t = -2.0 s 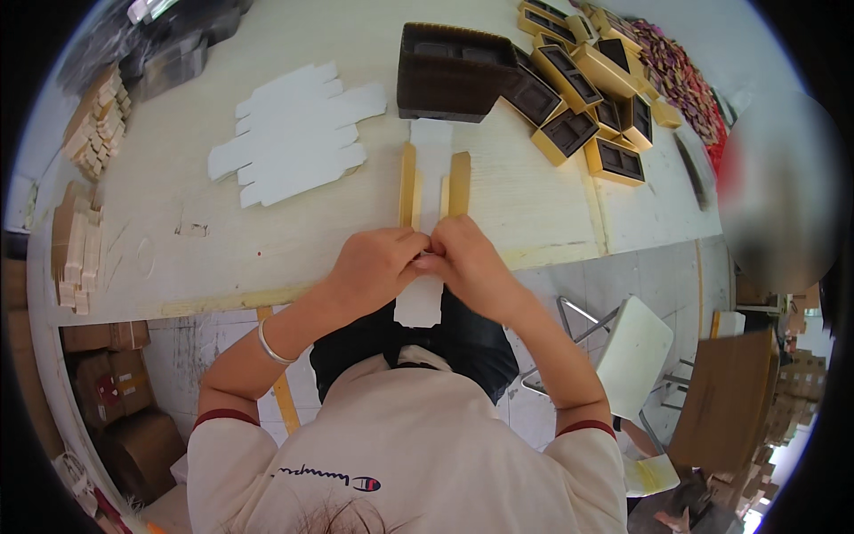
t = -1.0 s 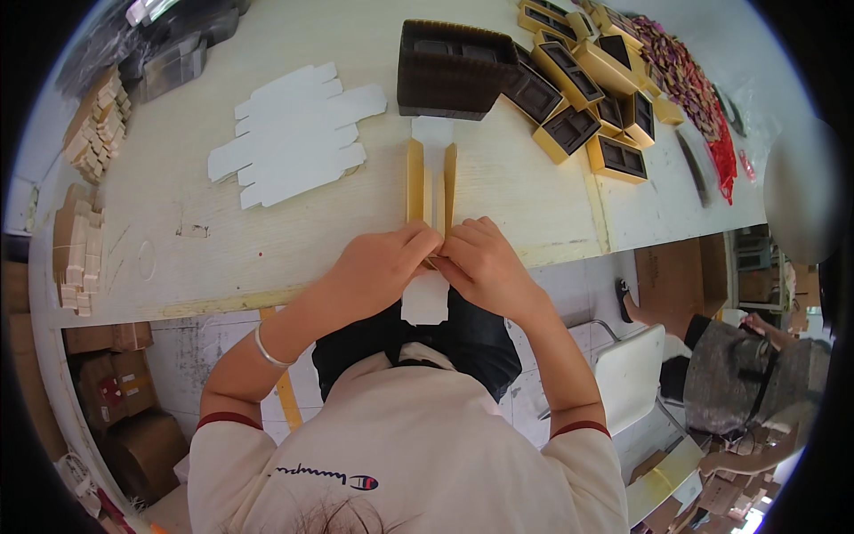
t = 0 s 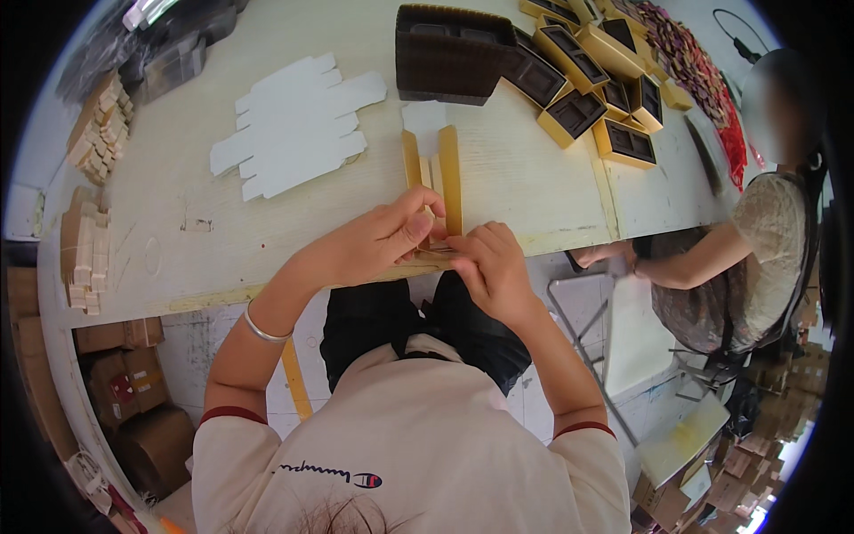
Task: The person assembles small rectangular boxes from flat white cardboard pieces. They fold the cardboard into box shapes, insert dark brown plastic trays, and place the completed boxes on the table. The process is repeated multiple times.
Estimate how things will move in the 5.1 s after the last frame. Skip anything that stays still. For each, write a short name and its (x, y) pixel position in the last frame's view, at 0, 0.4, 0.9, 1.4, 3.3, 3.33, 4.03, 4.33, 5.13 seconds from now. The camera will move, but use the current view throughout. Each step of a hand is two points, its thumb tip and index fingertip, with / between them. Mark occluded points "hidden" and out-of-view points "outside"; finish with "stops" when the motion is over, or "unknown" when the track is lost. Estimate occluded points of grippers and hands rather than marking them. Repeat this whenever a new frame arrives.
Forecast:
gold cardboard box: (432, 195) (430, 188) (430, 186) (435, 192) (413, 209) (414, 208) (407, 206) (408, 197) (401, 200)
left hand: (438, 238)/(434, 215) (432, 236)/(428, 214) (424, 245)/(428, 235) (418, 246)/(418, 243) (413, 264)/(423, 236) (411, 259)/(423, 227) (398, 261)/(400, 253) (391, 255)/(389, 250) (370, 164)/(378, 156)
right hand: (441, 266)/(449, 241) (440, 235)/(450, 214) (449, 249)/(446, 237) (446, 257)/(436, 241) (433, 277)/(426, 249) (430, 272)/(428, 243) (432, 266)/(425, 252) (429, 261)/(418, 247) (421, 256)/(407, 248)

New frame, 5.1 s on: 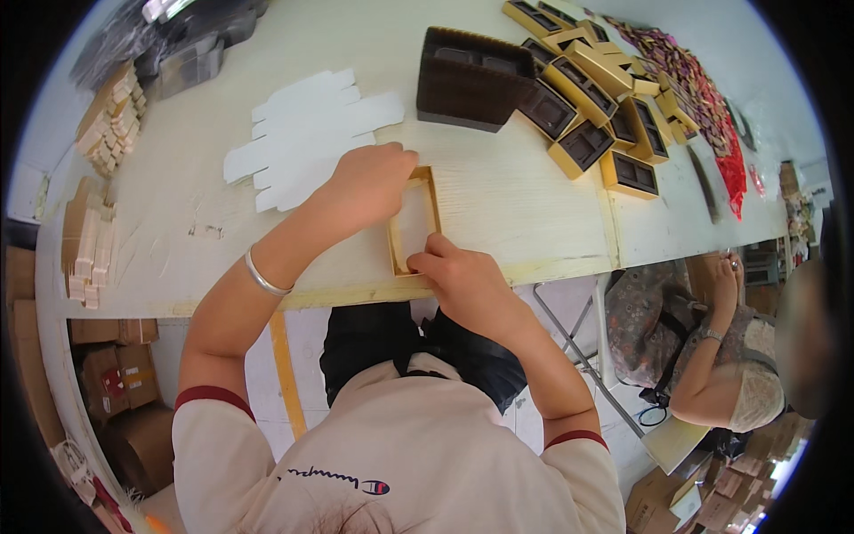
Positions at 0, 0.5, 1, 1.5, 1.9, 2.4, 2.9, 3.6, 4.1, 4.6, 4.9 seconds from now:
gold cardboard box: (415, 222) (431, 216) (435, 222) (453, 257) (453, 258) (447, 262) (423, 245) (411, 244) (410, 231) (583, 92) (608, 79)
dark brown plastic tray: (478, 57) (483, 56) (548, 15) (458, 259) (467, 262) (441, 255) (421, 241) (411, 238) (409, 234) (593, 107) hidden
left hand: (386, 184)/(394, 176) (388, 204)/(372, 191) (392, 255)/(405, 185) (418, 292)/(424, 220) (414, 290)/(421, 218) (407, 287)/(427, 222) (419, 295)/(431, 215) (429, 288)/(425, 218) (402, 243)/(403, 193) outside unknown
right hand: (431, 277)/(418, 269) (511, 90)/(516, 69) (545, 46)/(553, 47) (484, 216)/(495, 219) (502, 299)/(484, 246) (466, 285)/(456, 236) (468, 273)/(449, 251) (436, 275)/(432, 241) (426, 287)/(425, 241) (597, 167)/(630, 124) (452, 164)/(445, 130)

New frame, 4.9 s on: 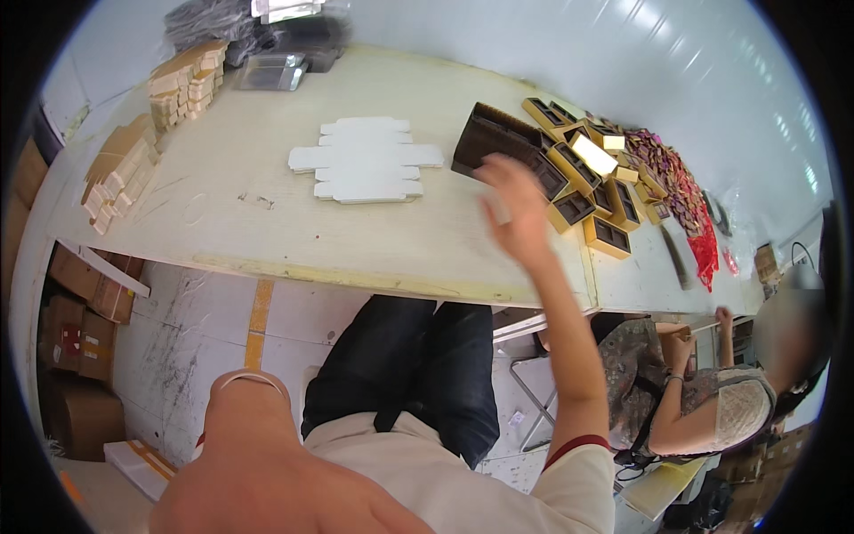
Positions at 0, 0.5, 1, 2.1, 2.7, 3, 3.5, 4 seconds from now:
white and gold cardboard box blank: (367, 159) (368, 163) (373, 166) (453, 256) (451, 254) (449, 283) (430, 273) (430, 274)
right hand: (477, 198)/(479, 169) (398, 204)/(401, 189) (396, 201)/(398, 190) (480, 302)/(487, 280) (476, 280)/(475, 277) (452, 312)/(446, 277) (457, 297)/(462, 281) (436, 297)/(443, 288)

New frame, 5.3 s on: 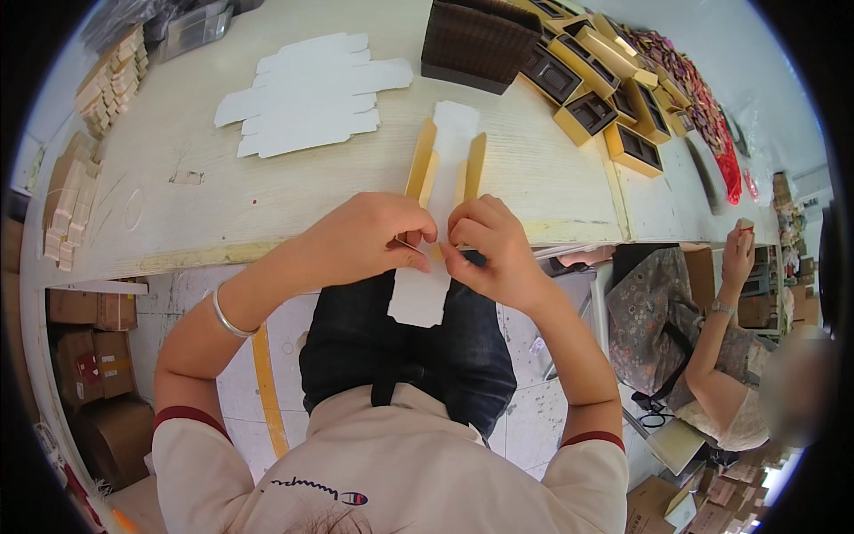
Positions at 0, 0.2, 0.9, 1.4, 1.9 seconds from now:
white and gold cardboard box blank: (438, 211) (436, 207) (442, 173) (450, 164) (449, 155)
left hand: (424, 263)/(423, 239) (435, 246)/(429, 230) (447, 224)/(440, 212) (439, 192)/(441, 174) (441, 191)/(434, 168)
right hand: (441, 257)/(456, 246) (445, 244)/(449, 236) (474, 264)/(462, 239) (464, 210)/(472, 201) (458, 191)/(470, 174)

